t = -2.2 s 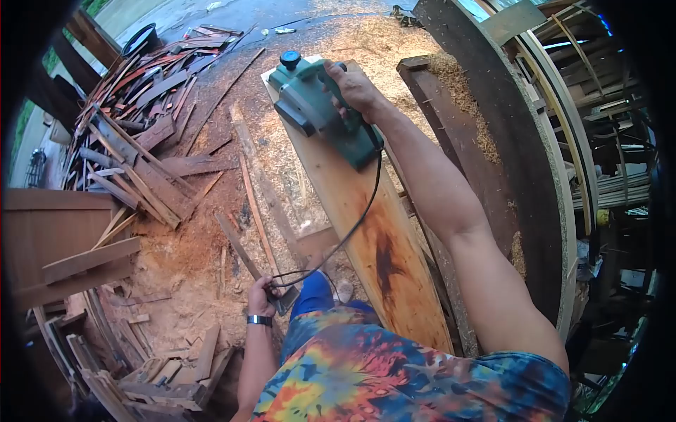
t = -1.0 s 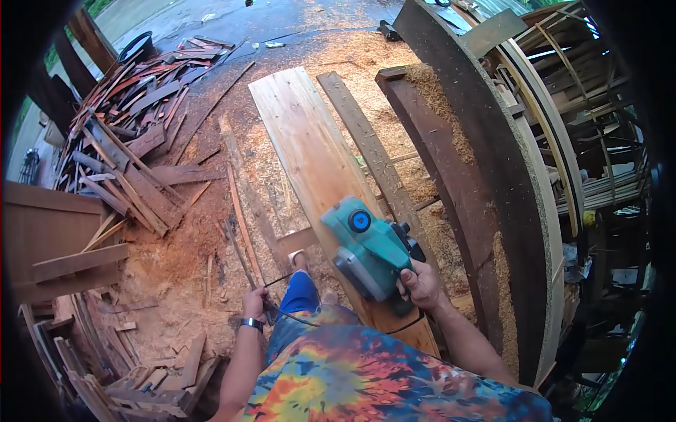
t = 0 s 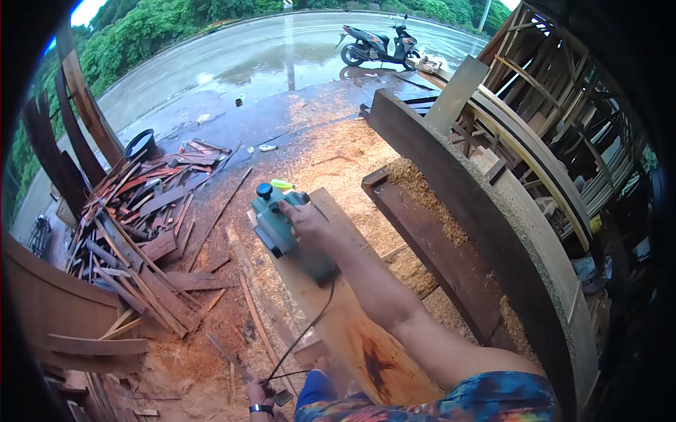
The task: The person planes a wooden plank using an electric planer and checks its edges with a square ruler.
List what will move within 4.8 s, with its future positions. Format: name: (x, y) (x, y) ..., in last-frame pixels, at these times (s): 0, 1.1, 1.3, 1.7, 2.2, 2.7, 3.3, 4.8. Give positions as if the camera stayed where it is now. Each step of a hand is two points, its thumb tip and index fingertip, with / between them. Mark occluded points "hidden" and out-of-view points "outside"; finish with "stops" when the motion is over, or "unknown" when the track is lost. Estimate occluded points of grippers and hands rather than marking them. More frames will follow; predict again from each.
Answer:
green electric planer: (287, 229) (307, 273) (280, 226) (288, 231) (407, 382) (344, 313) (274, 212) (303, 258)
metal try square with black handle: (245, 375) (260, 374) (255, 368) (249, 371) (270, 384) (266, 379) (258, 361) (257, 366)
black power cord: (308, 328) (355, 365) (318, 322) (311, 326) (333, 417) (373, 387) (312, 307) (352, 355)
left hand: (262, 378)/(261, 380) (279, 384)/(279, 383) (273, 378)/(275, 380) (265, 379)/(267, 380) (288, 396)/(288, 395) (282, 388)/(282, 387) (274, 367)/(275, 369) (274, 374)/(276, 372)
right hand: (282, 203)/(291, 226) (308, 249)/(317, 268) (270, 192)/(280, 214) (278, 196)/(285, 217) (439, 396)/(427, 394) (366, 301)/(369, 313) (261, 178)/(274, 197) (307, 234)/(316, 255)

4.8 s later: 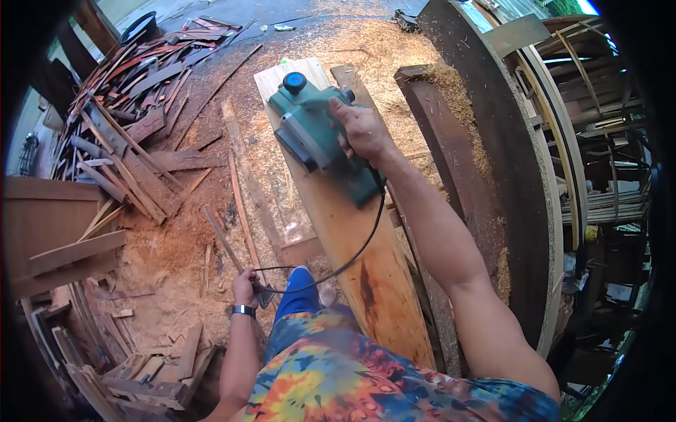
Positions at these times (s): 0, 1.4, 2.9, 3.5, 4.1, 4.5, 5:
green electric planer: (320, 130) (385, 248) (400, 320) (319, 182) (362, 264) (404, 380) (390, 342)
metal try square with black handle: (235, 261) (254, 265) (250, 275) (228, 272) (223, 288) (280, 317) (253, 310)
black power cord: (349, 264) (349, 333) (320, 328) (341, 296) (346, 333) (329, 369) (350, 369)
left hand: (252, 271)/(254, 269) (268, 278)/(268, 274) (266, 289)/(266, 285) (245, 283)/(246, 281) (243, 300)/(244, 299) (287, 331)/(287, 324) (267, 324)/(266, 322)
right hand: (334, 101)/(336, 130) (419, 261)/(405, 269) (431, 345)/(418, 342) (327, 148)/(329, 175) (377, 254)/(367, 263) (425, 409)/(412, 397) (415, 361)/(401, 355)

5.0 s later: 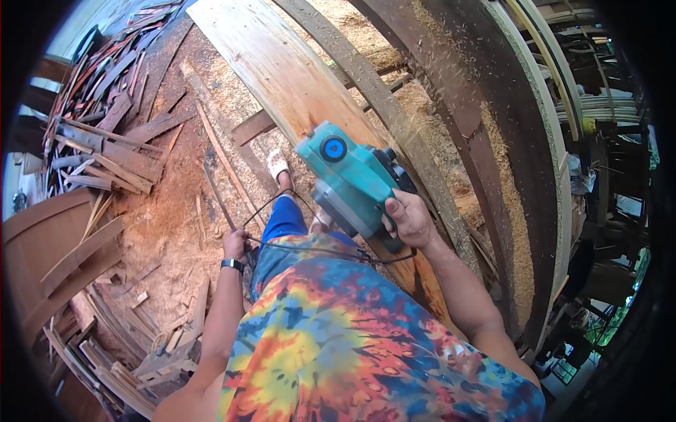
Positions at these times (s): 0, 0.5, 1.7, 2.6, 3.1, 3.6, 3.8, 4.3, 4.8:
green electric planer: (354, 185) (228, 33) (347, 175) (278, 71) (418, 230) (340, 95) (284, 41) (282, 39) (416, 258)
metal try square with black handle: (228, 218) (207, 216) (234, 217) (205, 212) (266, 211) (224, 209) (217, 206) (205, 197) (254, 227)
black power cord: (333, 253) (269, 157) (320, 247) (312, 189) (315, 246) (340, 232) (318, 182) (304, 159) (317, 270)
left hand: (246, 232)/(244, 229) (225, 221)/(227, 221) (247, 230)/(248, 227) (221, 219)/(223, 218) (264, 221)/(264, 220) (240, 219)/(239, 221) (233, 215)/(233, 218) (223, 208)/(223, 208) (268, 243)/(269, 246)
right hand: (390, 199)/(380, 210) (218, 4)/(228, 31) (380, 191)/(377, 208) (276, 43)/(286, 72) (458, 260)/(438, 260) (363, 84)/(362, 115) (283, 10)/(295, 41) (280, 11)/(285, 41) (448, 290)/(434, 290)

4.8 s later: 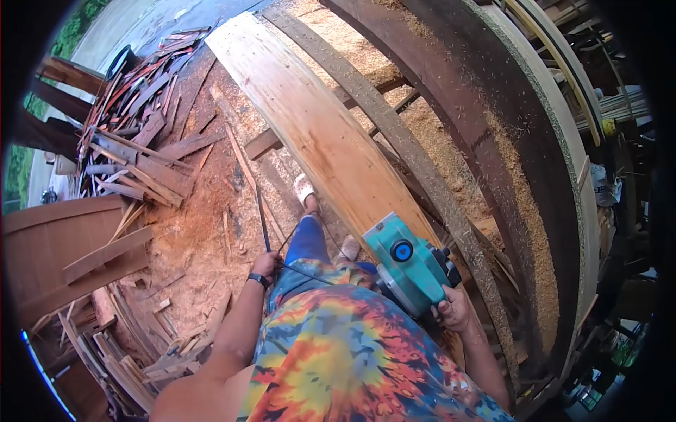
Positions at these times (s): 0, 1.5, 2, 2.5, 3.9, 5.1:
green electric planer: (412, 268) (274, 109) (424, 300) (413, 286) (268, 99) (318, 121)
metal try square with black handle: (266, 238) (234, 251) (292, 268) (290, 270) (241, 259) (257, 231)
black power cord: (317, 279) (311, 223) (353, 316) (351, 314) (288, 206) (356, 241)
left hand: (279, 254)/(279, 257) (249, 259)/(250, 258) (300, 281)/(300, 283) (300, 285)/(300, 285) (253, 262)/(255, 264) (270, 241)/(269, 241)
right hand: (444, 301)/(434, 304) (259, 72)/(268, 97) (454, 331)/(441, 326) (446, 316)/(431, 310) (267, 52)/(273, 81) (341, 95)/(346, 127)

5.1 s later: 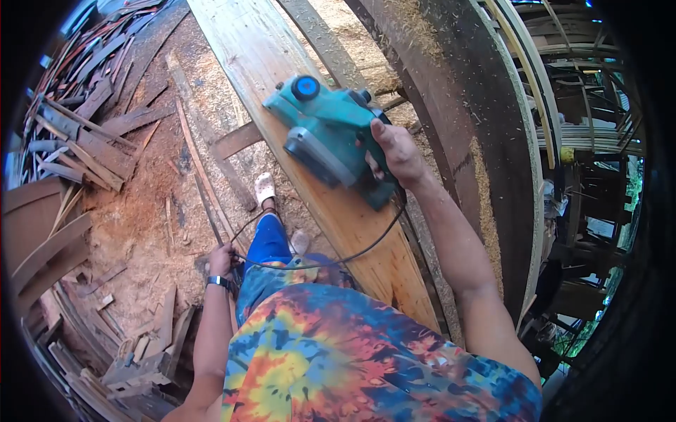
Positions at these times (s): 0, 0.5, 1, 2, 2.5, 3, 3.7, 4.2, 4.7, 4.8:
green electric planer: (334, 137) (286, 52) (415, 285) (413, 271) (363, 138) (447, 251) (466, 333) stops
metal try square with black handle: (217, 234) (186, 213) (229, 244) (245, 270) (198, 232) (239, 200) (392, 273) (395, 279) (400, 276) (398, 274)
black power cord: (343, 261) (291, 179) (329, 299) (438, 326) (383, 248) (421, 318) (423, 359) (431, 361) stops
left hand: (231, 245)/(231, 246) (202, 225)/(204, 226) (245, 260)/(246, 260) (255, 284)/(255, 286) (201, 244)/(218, 250) (247, 216)/(246, 218) (378, 288)/(378, 281) (382, 296)/(382, 286) stops
right hand: (378, 119)/(360, 148) outside/(281, 16) (446, 304)/(424, 301) (438, 282)/(422, 287) (362, 123)/(355, 140) (444, 273)/(447, 254) (475, 337)/(473, 333) stops

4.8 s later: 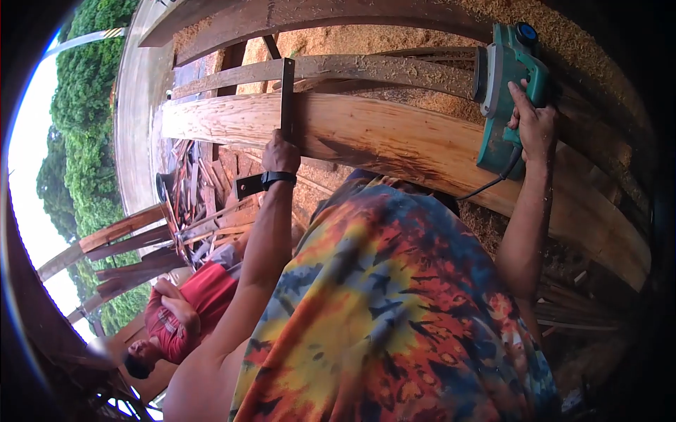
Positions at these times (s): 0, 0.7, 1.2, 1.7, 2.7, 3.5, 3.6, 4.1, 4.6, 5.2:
metal try square with black handle: (286, 118) (220, 106) (191, 112) (189, 110) (229, 110) stops
black power cord: (485, 187) (482, 188) (495, 194) (499, 194) (492, 189) (481, 195) (484, 195) (486, 191) (481, 192) (479, 192)
left hand: (285, 143)/(283, 136) (217, 128)/(217, 123) (189, 124)/(190, 119) (186, 124)/(187, 117) (225, 130)/(227, 125) (232, 126)/(231, 124) stops
right hand: (510, 85)/(516, 81) (521, 88)/(524, 85) (541, 100)/(540, 106) (545, 103)/(545, 120) (532, 93)/(533, 106) (526, 93)/(538, 107) (526, 95)/(538, 110) (523, 92)/(534, 106) (521, 90)/(533, 100) (520, 88)/(537, 102)

